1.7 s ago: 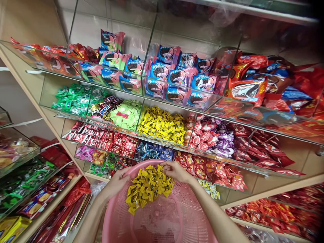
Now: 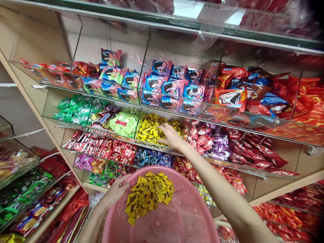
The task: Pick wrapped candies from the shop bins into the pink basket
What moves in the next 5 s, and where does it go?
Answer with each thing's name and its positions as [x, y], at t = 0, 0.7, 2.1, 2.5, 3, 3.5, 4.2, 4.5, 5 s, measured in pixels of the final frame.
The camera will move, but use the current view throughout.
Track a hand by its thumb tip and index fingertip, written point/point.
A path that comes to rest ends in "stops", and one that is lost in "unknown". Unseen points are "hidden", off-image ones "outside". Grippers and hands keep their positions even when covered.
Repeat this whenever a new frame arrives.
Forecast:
right hand: [159, 139]/[156, 127] [159, 140]/[156, 129] [165, 135]/[159, 132] [165, 134]/[161, 130] [159, 174]/[153, 171] [163, 179]/[157, 176] [163, 176]/[157, 173] [156, 173]/[153, 172] [157, 157]/[154, 152]

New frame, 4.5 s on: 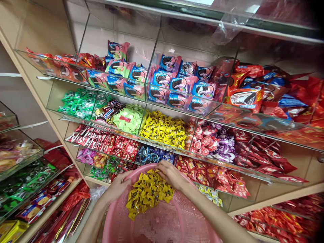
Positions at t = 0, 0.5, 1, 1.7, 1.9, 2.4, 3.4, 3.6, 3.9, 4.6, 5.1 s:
right hand: [159, 171]/[155, 170] [161, 156]/[158, 150] [168, 132]/[165, 126] [166, 125]/[165, 125] [166, 129]/[164, 129] [154, 170]/[153, 173] [160, 169]/[156, 166] [160, 169]/[158, 167] [159, 167]/[160, 169] [162, 138]/[161, 138] [159, 132]/[161, 134]

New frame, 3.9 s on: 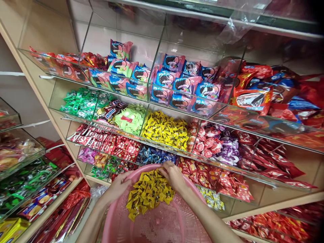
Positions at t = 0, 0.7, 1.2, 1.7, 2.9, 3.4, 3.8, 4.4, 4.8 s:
yellow wrapped candy: hidden hidden hidden hidden hidden [168, 135] [166, 144] [157, 172] [157, 172]
right hand: [161, 169]/[161, 170] [164, 139]/[163, 139] [161, 133]/[163, 134] [168, 132]/[166, 134] [165, 131]/[165, 133] [167, 131]/[166, 133] [170, 144]/[166, 143] [157, 171]/[158, 174] [158, 171]/[158, 174]

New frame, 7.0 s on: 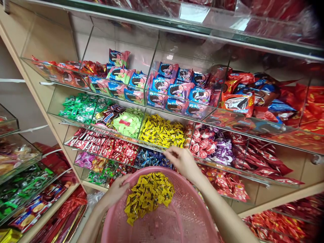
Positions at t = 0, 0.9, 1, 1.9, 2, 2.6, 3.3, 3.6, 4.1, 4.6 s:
yellow wrapped candy: hidden [166, 144] [156, 156] [159, 176] hidden hidden hidden hidden hidden hidden
right hand: [165, 152]/[166, 158] [169, 140]/[168, 145] [165, 154]/[164, 159] [163, 177]/[163, 179] [163, 177]/[162, 179] [159, 168]/[164, 174] [160, 131]/[161, 125] [162, 133]/[160, 126] [160, 136]/[159, 129] [157, 134]/[157, 131]

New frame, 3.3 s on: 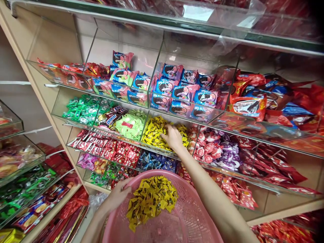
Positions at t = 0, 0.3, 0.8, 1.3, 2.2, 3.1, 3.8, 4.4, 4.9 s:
yellow wrapped candy: hidden hidden hidden hidden hidden [168, 140] [158, 175] [155, 177] [150, 181]
right hand: [163, 134]/[164, 127] [165, 136]/[163, 128] [163, 138]/[162, 131] [160, 137]/[160, 133] [160, 141]/[160, 136] [166, 142]/[165, 138] [157, 175]/[157, 176] [155, 178]/[155, 179] [151, 181]/[152, 183]

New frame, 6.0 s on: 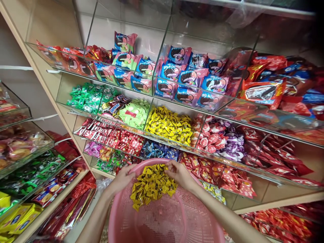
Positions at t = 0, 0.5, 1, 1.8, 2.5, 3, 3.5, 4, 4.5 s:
pink plastic basket: [166, 208] [165, 205] [165, 203] [164, 204] [165, 203] [165, 203] [165, 201] [165, 204] [165, 205]
yellow wrapped candy: hidden hidden hidden hidden hidden hidden hidden [157, 148] [159, 161]
right hand: [165, 171]/[167, 170] [161, 167]/[162, 166] [160, 166]/[162, 167] [162, 166]/[163, 166] [164, 162]/[165, 164] [164, 127]/[161, 125] [162, 126]/[159, 125] [165, 146]/[159, 146] [162, 157]/[162, 161]

